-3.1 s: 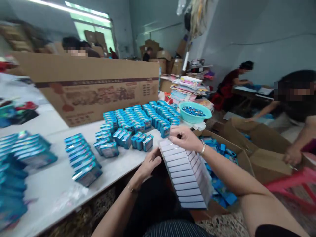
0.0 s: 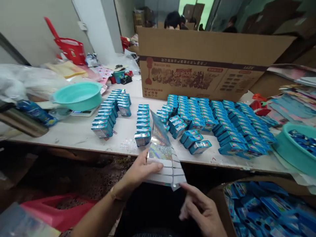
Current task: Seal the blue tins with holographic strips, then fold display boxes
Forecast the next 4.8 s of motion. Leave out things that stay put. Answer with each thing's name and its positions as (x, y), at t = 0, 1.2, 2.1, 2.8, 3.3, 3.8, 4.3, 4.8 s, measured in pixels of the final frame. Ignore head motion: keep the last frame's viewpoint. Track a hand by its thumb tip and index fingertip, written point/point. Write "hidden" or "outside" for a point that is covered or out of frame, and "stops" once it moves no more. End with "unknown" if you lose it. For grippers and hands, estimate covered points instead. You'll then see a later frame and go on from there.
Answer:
holographic sticker sheet: (164, 157) (171, 193) (172, 188) (173, 186) (173, 186) (174, 184) (173, 187) (170, 190)
left hand: (164, 165)/(163, 153) (164, 178)/(170, 178) (164, 179)/(166, 179) (164, 177)/(171, 177) (165, 178)/(174, 177) (162, 178)/(174, 174) (159, 181)/(175, 179) (157, 184)/(176, 179)
right hand: (190, 198)/(185, 185) (181, 176)/(175, 164) (174, 172)/(168, 168) (177, 176)/(172, 168) (183, 182)/(173, 174) (184, 177)/(181, 165) (184, 178)/(181, 167) (184, 179)/(182, 177)

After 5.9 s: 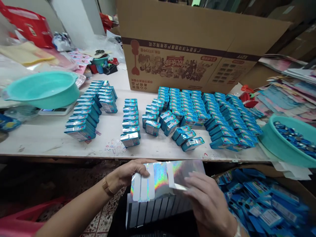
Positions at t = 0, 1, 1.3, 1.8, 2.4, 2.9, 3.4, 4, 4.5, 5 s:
holographic sticker sheet: (163, 191) (164, 190) (164, 190) (166, 184) (168, 190) (169, 189) (169, 185) (168, 177) stops
holographic strip: hidden hidden hidden (168, 171) (166, 157) (163, 164) (171, 157) (186, 142) (186, 133) (186, 134)
holographic strip: (173, 179) (167, 162) (164, 153) (159, 153) (154, 152) (154, 154) (160, 155) hidden hidden hidden
left hand: (147, 178)/(162, 168) (152, 181)/(164, 174) (153, 181)/(165, 172) (151, 173)/(161, 168) (158, 176)/(160, 173) (161, 174)/(161, 169) (152, 167)/(157, 166) (181, 148)/(181, 148) (183, 135)/(181, 142) (182, 136)/(179, 145)
right hand: (196, 193)/(190, 195) (175, 179)/(166, 172) (173, 175)/(169, 165) (183, 178)/(174, 172) (171, 173)/(162, 167) (171, 178)/(156, 176) (174, 171)/(166, 161) (196, 134)/(217, 105) (193, 129)/(200, 110) (191, 131)/(195, 115)

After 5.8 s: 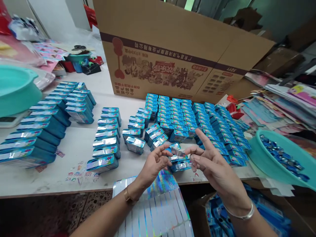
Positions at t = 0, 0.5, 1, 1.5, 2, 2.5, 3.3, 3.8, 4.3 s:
blue tin: (181, 165) (181, 165) (181, 165) (181, 165) (181, 165) (181, 165) (175, 149) (169, 144) (169, 144)
blue tin: (178, 159) (178, 159) (178, 159) (178, 159) (178, 159) (182, 156) (170, 144) (163, 140) (163, 140)
blue tin: (173, 148) (173, 148) (173, 148) (173, 148) (173, 148) (176, 148) (163, 138) (157, 136) (157, 136)
pair of blue tins: hidden hidden hidden hidden hidden hidden (198, 146) (182, 153) (180, 157)
holographic strip: (180, 153) (176, 155) (173, 154) (168, 149) (170, 149) hidden hidden hidden hidden
left hand: (168, 157)/(170, 146) (171, 155)/(166, 154) (168, 153)/(161, 150) (164, 150)/(159, 146) (161, 153)/(156, 140) (187, 176)/(180, 146) (173, 153)/(173, 141) (172, 162)/(169, 146) (182, 167)/(174, 148)
right hand: (193, 154)/(196, 130) (184, 153)/(192, 131) (181, 149)/(191, 128) (176, 145)/(181, 127) (181, 145)/(182, 126) (178, 140)/(180, 121) (192, 148)/(213, 128) (179, 151)/(197, 137) (182, 157)/(202, 145)

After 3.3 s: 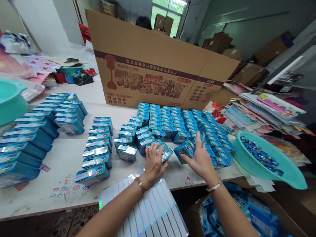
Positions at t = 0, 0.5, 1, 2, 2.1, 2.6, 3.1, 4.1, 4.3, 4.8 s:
blue tin: (166, 155) (160, 150) stops
blue tin: (161, 149) (155, 146) stops
pair of blue tins: (187, 149) (173, 158) (171, 162) (171, 162) (171, 162) (171, 162) (171, 162) (171, 162) (171, 162) (171, 167)
holographic strip: hidden hidden hidden (174, 183) (175, 182) (173, 171) (180, 175) (173, 167) stops
left hand: (164, 159)/(164, 146) (163, 167)/(160, 152) (174, 172)/(165, 153) (166, 181)/(167, 186) (170, 180)/(167, 188) (173, 171)/(171, 178) (178, 177)/(176, 182) (170, 168)/(158, 158) (168, 171)/(158, 161) (151, 181)/(144, 165)
right hand: (181, 152)/(198, 132) (170, 156)/(185, 142) (172, 161)/(189, 148) (189, 179)/(181, 183) (184, 178)/(181, 183) (184, 159)/(183, 157) (186, 170)/(184, 178) (177, 163)/(179, 165) (177, 163)/(180, 158) (188, 174)/(190, 166)

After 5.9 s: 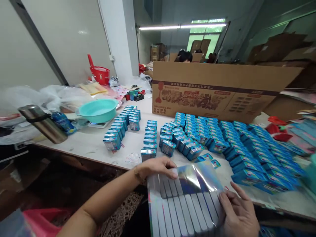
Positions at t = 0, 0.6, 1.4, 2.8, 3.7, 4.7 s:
holographic sticker sheet: (185, 201) (178, 209) (180, 211) (189, 206) (183, 205) (181, 205)
holographic strip: hidden (187, 190) (192, 197) (268, 236) hidden (199, 182)
left hand: (180, 181)/(177, 181) (188, 203)/(196, 202) (191, 199)/(199, 207) (186, 186)/(200, 187) (194, 198)/(202, 202) (192, 200)/(204, 207)
right hand: (220, 192)/(229, 183) (198, 196)/(188, 187) (202, 201)/(195, 193) (250, 227)/(243, 217) (215, 211)/(202, 201) (216, 209)/(202, 191)

